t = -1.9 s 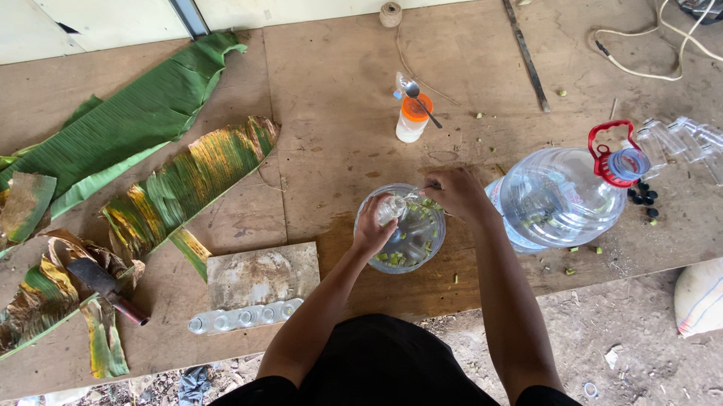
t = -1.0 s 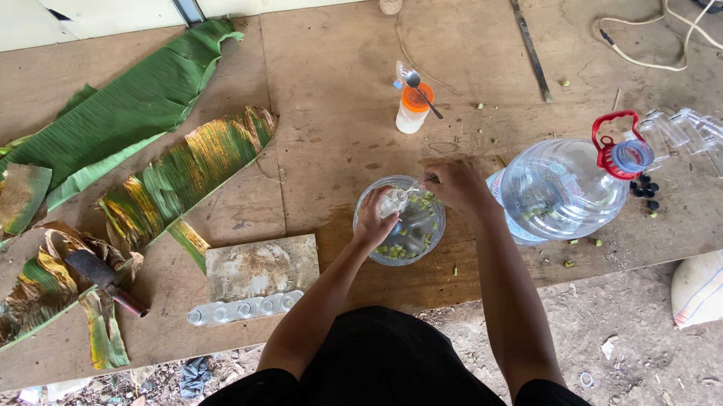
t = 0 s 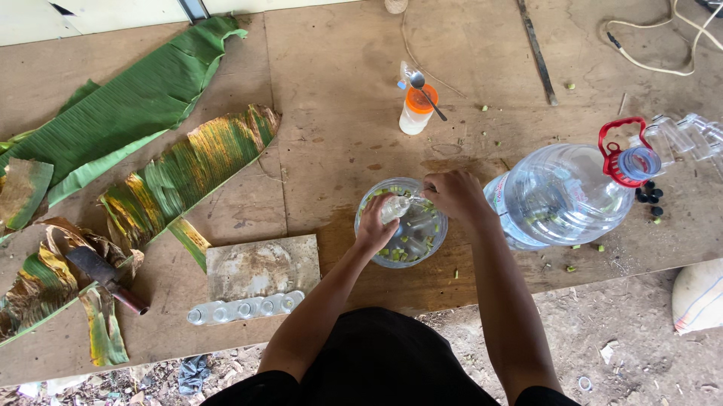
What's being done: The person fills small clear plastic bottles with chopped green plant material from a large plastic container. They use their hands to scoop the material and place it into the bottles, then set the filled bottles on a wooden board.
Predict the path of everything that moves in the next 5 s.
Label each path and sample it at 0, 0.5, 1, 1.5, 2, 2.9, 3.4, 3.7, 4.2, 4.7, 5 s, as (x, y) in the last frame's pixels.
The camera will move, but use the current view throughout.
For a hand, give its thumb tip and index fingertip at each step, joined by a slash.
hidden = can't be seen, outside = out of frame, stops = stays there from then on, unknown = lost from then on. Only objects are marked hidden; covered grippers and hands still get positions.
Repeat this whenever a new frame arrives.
small clear bottle: (393, 209) (390, 209) (378, 208) (370, 210) (366, 213) (367, 207) (375, 204) (379, 202) (384, 195) stops
clear glass scooping cup: (427, 198) (427, 199) (409, 216) (396, 221) (388, 227) (393, 208) (412, 195) stops
left hand: (398, 219)/(394, 195) (395, 219)/(389, 194) (387, 217)/(379, 192) (379, 218)/(370, 193) (375, 221)/(367, 196) (379, 215)/(367, 191) (385, 213)/(376, 188) (390, 211)/(383, 185) (394, 204)/(387, 177) (390, 207)/(384, 179) (388, 208)/(383, 180)
right hand: (423, 194)/(428, 192) (421, 196)/(424, 191) (404, 202)/(408, 201) (389, 225)/(400, 213) (378, 244)/(392, 222) (394, 201)/(399, 194) (416, 184)/(417, 178) (422, 182)/(423, 176) (421, 183)/(422, 179) stops

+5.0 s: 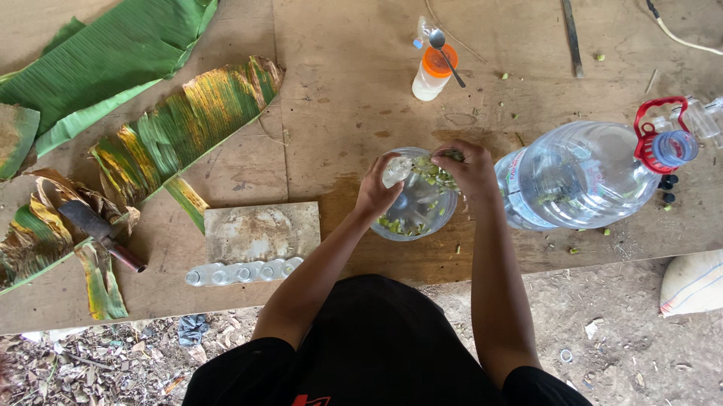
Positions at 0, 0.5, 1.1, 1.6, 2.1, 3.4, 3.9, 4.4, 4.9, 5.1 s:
small clear bottle: (395, 171) (394, 172) (393, 173) (393, 173) (393, 173) (395, 175) (392, 174) (388, 174) (384, 175) (379, 174)
clear glass scooping cup: (435, 170) (433, 171) (432, 171) (431, 171) (430, 171) (429, 172) (429, 173) (409, 197) (402, 205) (402, 205)
left hand: (402, 184)/(398, 154) (401, 184)/(397, 155) (400, 184)/(396, 156) (400, 184)/(396, 155) (400, 184)/(397, 156) (401, 187)/(395, 157) (400, 185)/(395, 157) (399, 184)/(390, 160) (400, 181)/(387, 159) (394, 179)/(382, 157)
right hand: (435, 160)/(436, 155) (432, 159)/(435, 153) (431, 157)/(435, 149) (430, 158)/(434, 149) (429, 159)/(434, 149) (427, 161)/(431, 156) (428, 161)/(431, 155) (409, 194)/(411, 192) (390, 199)/(396, 177) (382, 194)/(389, 168)

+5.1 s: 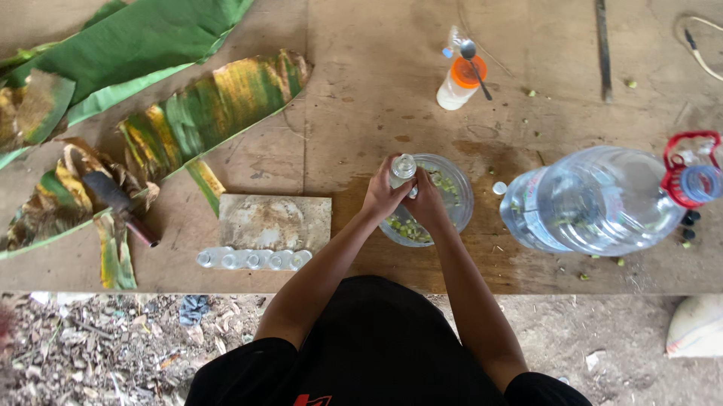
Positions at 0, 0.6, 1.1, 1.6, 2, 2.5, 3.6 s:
small clear bottle: (401, 173) (299, 187) (230, 229) (215, 239) (212, 237) (216, 235) (226, 234)
left hand: (413, 181)/(404, 157) (322, 187)/(303, 169) (256, 227)/(232, 214) (239, 242)/(219, 231) (239, 241)/(218, 235) (240, 239)/(220, 233) (401, 190)/(404, 171)
right hand: (399, 194)/(409, 169) (316, 197)/(313, 172) (256, 229)/(242, 211) (236, 241)/(222, 226) (236, 243)/(219, 228) (241, 242)/(225, 226) (401, 195)/(405, 174)

